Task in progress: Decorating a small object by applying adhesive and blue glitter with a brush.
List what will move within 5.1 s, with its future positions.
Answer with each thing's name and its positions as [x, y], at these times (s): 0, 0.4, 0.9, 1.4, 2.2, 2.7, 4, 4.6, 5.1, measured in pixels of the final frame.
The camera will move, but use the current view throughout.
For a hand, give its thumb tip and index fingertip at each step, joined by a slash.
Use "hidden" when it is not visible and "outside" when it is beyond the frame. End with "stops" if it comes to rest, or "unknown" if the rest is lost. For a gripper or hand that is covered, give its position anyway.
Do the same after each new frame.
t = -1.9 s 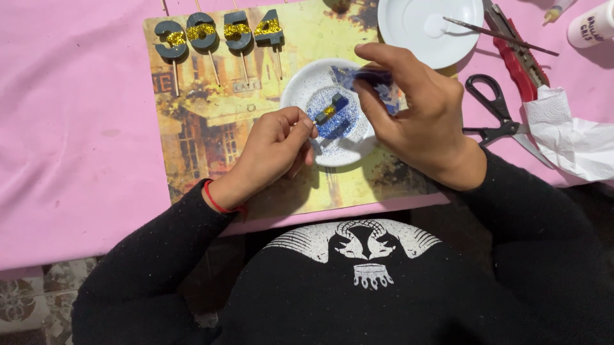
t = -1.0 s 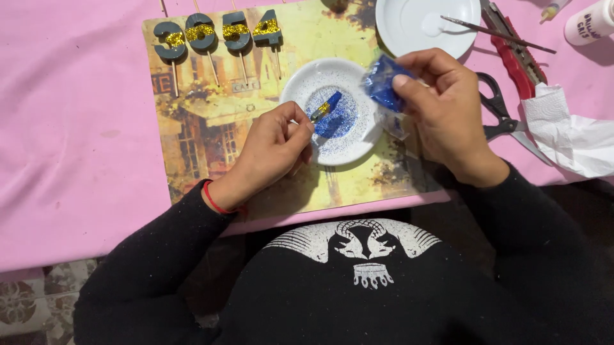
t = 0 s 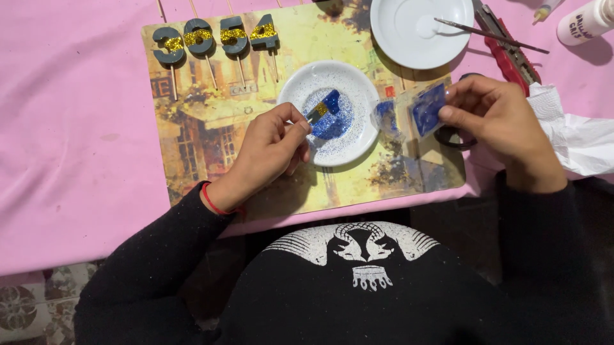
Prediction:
number candle with blue and gold glitter: [321, 109] [322, 110] [322, 110] [321, 107] [321, 110] [320, 110] [320, 108] [324, 114] [331, 121]
small bag of blue glitter: [426, 109] [402, 112] [408, 110] [417, 99] stops
long thin paintbrush: [492, 35] [492, 35] [492, 35] [483, 30] [511, 1] [495, 9] [480, 20] [477, 69] [472, 128]
left hand: [307, 125]/[306, 136] [307, 125]/[306, 137] [307, 125]/[306, 137] [308, 124]/[305, 135] [307, 126]/[306, 136] [306, 125]/[305, 137] [305, 129]/[302, 138] [310, 132]/[310, 143] [317, 140]/[314, 150]
right hand: [439, 116]/[442, 103] [414, 110]/[411, 100] [413, 102]/[416, 86] [480, 37]/[478, 29] [485, 37]/[493, 9] outside/[475, 8] [497, 7]/[478, 17] [437, 72]/[433, 74] [412, 130]/[419, 122]

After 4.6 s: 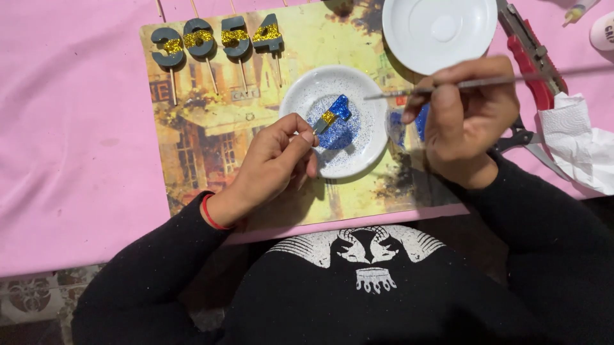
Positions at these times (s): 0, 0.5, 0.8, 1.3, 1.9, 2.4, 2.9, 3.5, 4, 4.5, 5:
number candle with blue and gold glitter: [329, 117] [336, 124] [336, 122] [335, 124] [336, 123] [336, 122] [336, 123] [338, 128] stops
long thin paintbrush: [489, 81] [482, 149] [476, 120] [477, 110] [479, 100] [482, 99] [482, 99] [488, 58] [481, 56] stops
left hand: [313, 135]/[313, 145] [321, 144]/[317, 154] stops
right hand: [448, 79]/[443, 80] [419, 138]/[426, 130] [421, 121]/[428, 120] [400, 113]/[404, 103] [398, 104]/[403, 99] [403, 105]/[406, 102] [402, 105]/[403, 103] [426, 79]/[428, 81] [421, 80]/[420, 83] [418, 81]/[418, 83] [420, 81]/[423, 82]

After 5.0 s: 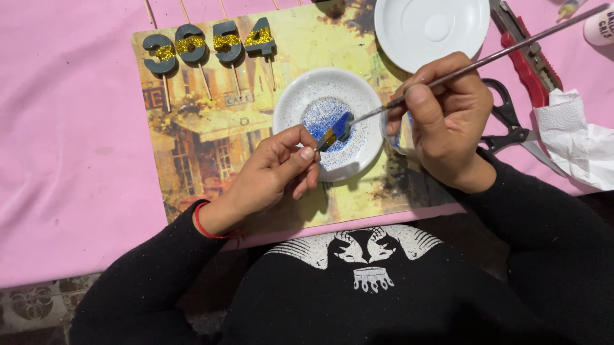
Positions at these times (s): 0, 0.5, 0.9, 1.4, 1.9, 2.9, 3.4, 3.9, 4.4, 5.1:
long thin paintbrush: [477, 64] [454, 56] [451, 59] [457, 54] [464, 56] hidden hidden [463, 35] [477, 81] [480, 83]
right hand: [413, 86]/[417, 86] [402, 73]/[405, 86] [403, 76]/[406, 91] [405, 69]/[407, 83] [408, 71]/[410, 86] unknown

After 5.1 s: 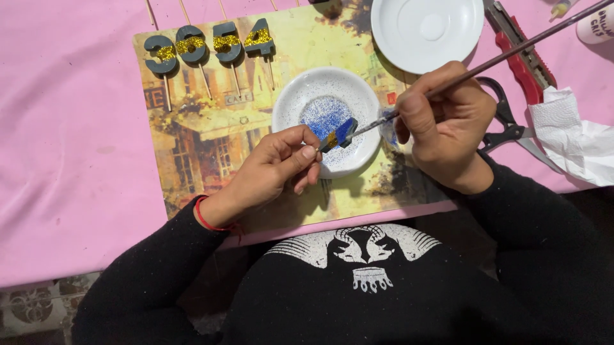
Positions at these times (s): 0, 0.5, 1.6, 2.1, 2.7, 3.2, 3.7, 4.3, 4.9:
long thin paintbrush: [477, 70] [481, 64] [445, 51] [445, 50] [443, 50] [434, 52] [429, 48] stops
right hand: [412, 83]/[409, 102] [414, 80]/[413, 95] [408, 63]/[413, 82] [409, 61]/[414, 78] [405, 64]/[412, 81] [406, 69]/[397, 81] [404, 65]/[395, 76] stops

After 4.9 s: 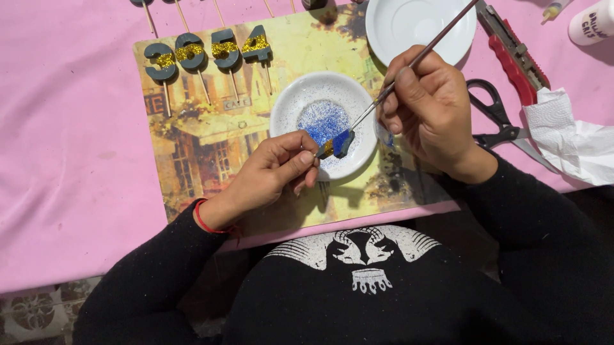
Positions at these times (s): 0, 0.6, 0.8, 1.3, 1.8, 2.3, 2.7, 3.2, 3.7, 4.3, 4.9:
number candle with blue and gold glitter: [332, 146] [332, 146] [332, 147] [331, 146] [330, 145] [323, 138] [310, 117] [308, 113] [310, 113] [310, 116] [313, 117]
long thin paintbrush: [422, 55] [422, 57] [425, 57] [427, 56] [443, 60] [485, 49] [471, 84] [480, 44] [477, 43] [489, 51] [489, 51]
left hand: [314, 155]/[312, 165] [314, 155]/[312, 165] [314, 156]/[312, 165] [314, 156]/[312, 165] [312, 155]/[312, 163] [307, 152]/[308, 161] [295, 136]/[298, 146] [293, 130]/[295, 140] [294, 130]/[295, 139] [293, 132]/[295, 141] [297, 134]/[298, 143]
right hand: [398, 71]/[389, 80] [398, 69]/[395, 82] [401, 66]/[401, 80] [401, 63]/[403, 77] [414, 69]/[407, 82] [454, 48]/[446, 56] [483, 71]/[456, 61] [478, 47]/[476, 36] [467, 49]/[475, 33] [427, 118]/[440, 116] [429, 153]/[411, 86]

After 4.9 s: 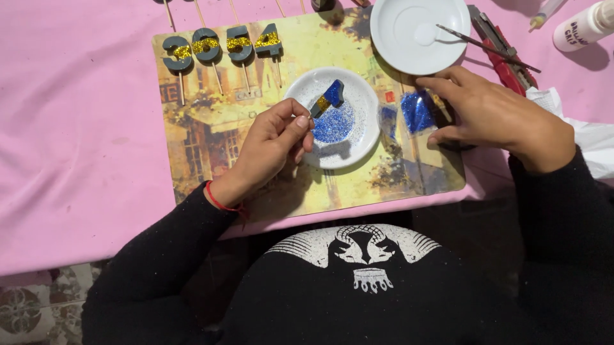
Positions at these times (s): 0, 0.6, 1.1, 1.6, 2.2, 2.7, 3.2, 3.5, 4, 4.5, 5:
number candle with blue and gold glitter: [324, 102] [322, 100] [323, 99] [333, 112] [334, 114] [330, 121] stops
small bag of blue glitter: [416, 112] [415, 115] [431, 108] [399, 112] [382, 95] [357, 94] [340, 95] [348, 79] [354, 74] [356, 88] [347, 91]
left hand: [308, 118]/[308, 128] [307, 116]/[308, 127] [309, 116]/[308, 126] [316, 123]/[318, 132] [317, 125]/[316, 141] stops
right hand: [434, 143]/[416, 79] [423, 140]/[415, 88] [440, 96]/[433, 86] [386, 77]/[390, 61] [397, 73]/[364, 60] [362, 89]/[360, 82] [355, 97]/[357, 84] [356, 98]/[375, 84] [350, 90]/[353, 82] [347, 97]/[356, 88] [346, 97]/[348, 82]

